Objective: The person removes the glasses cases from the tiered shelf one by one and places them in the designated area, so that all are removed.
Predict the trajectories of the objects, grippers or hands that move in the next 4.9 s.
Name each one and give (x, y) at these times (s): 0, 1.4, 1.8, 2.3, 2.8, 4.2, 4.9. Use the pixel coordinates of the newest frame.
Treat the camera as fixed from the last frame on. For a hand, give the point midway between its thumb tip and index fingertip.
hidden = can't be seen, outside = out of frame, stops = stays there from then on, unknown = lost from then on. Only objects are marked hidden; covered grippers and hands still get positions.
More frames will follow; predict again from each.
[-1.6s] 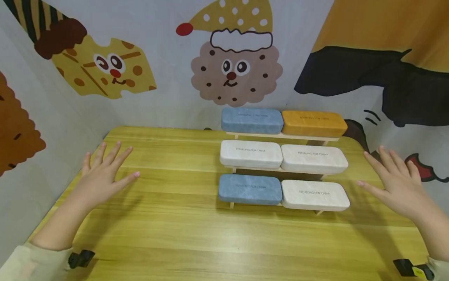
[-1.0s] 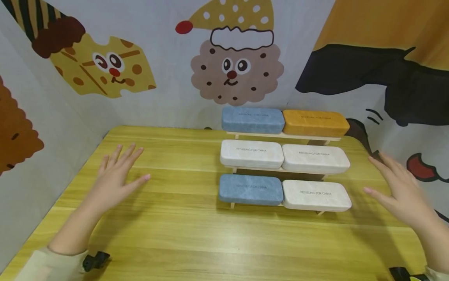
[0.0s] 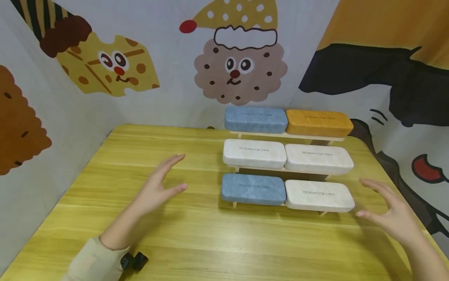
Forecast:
blue glasses case: (254, 189) (254, 189) (254, 189) (253, 189) (253, 189) (240, 187) (212, 183)
left hand: (186, 171) (227, 185) (231, 186) (233, 186) (234, 186) (221, 185) (190, 184)
right hand: (362, 197) (344, 204) (344, 203) (340, 203) stops

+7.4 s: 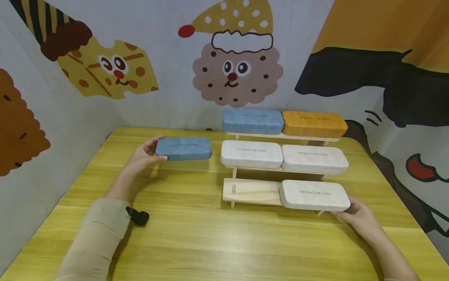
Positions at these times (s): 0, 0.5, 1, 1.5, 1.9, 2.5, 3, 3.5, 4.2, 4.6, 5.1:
blue glasses case: (184, 148) (191, 147) (194, 150) stops
left hand: (167, 146) (176, 143) (180, 144) (180, 148) (180, 148) (178, 147) (174, 142) (175, 139) (189, 145) (208, 156) (233, 171)

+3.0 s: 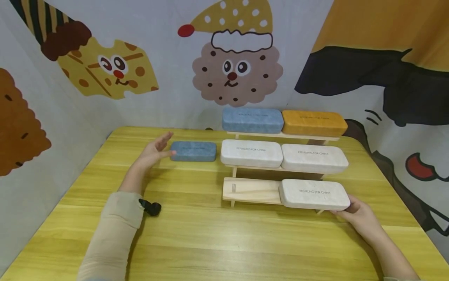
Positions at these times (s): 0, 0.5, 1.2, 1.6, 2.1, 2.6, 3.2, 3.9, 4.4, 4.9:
left hand: (174, 141) (175, 139) (189, 145) (208, 155) (233, 170) (255, 182) (278, 194) (295, 194) (300, 193) (304, 194)

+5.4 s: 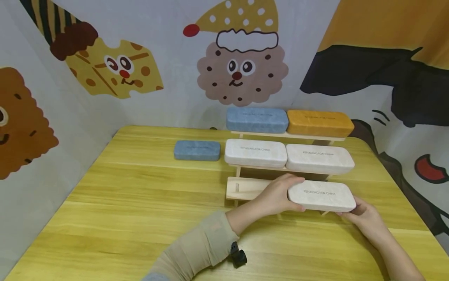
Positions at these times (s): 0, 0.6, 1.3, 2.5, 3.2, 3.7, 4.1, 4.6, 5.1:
white glasses case: (321, 196) (319, 196) (312, 196) (274, 188) (242, 179) (222, 167) (204, 159) (185, 152) (183, 155)
left hand: (307, 194) (306, 194) (297, 194) (258, 187) (226, 178) (205, 166) (188, 158) (171, 152) (168, 155)

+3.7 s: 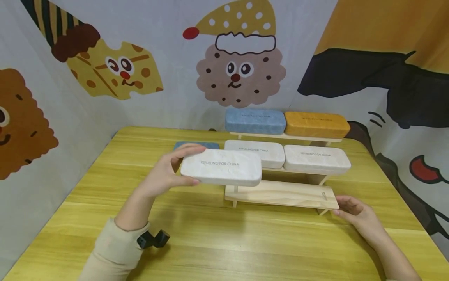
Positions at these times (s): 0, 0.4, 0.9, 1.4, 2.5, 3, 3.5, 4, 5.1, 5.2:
white glasses case: (221, 167) (205, 159) (186, 154) (184, 156) (192, 164) (194, 167) (194, 170) (194, 171) (190, 171) (190, 171)
left hand: (204, 166) (187, 158) (170, 152) (168, 156) (179, 162) (181, 165) (182, 167) (182, 169) (185, 160) (187, 158)

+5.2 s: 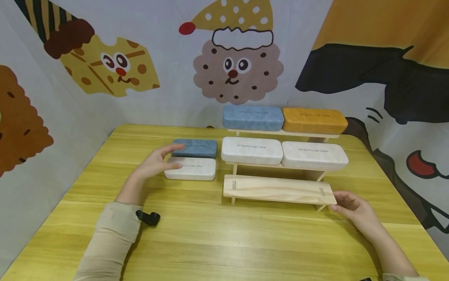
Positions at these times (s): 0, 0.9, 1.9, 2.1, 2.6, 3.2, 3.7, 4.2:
left hand: (184, 156) (211, 151) (239, 148) (241, 148) (241, 148) (239, 148) (238, 147) (232, 145)

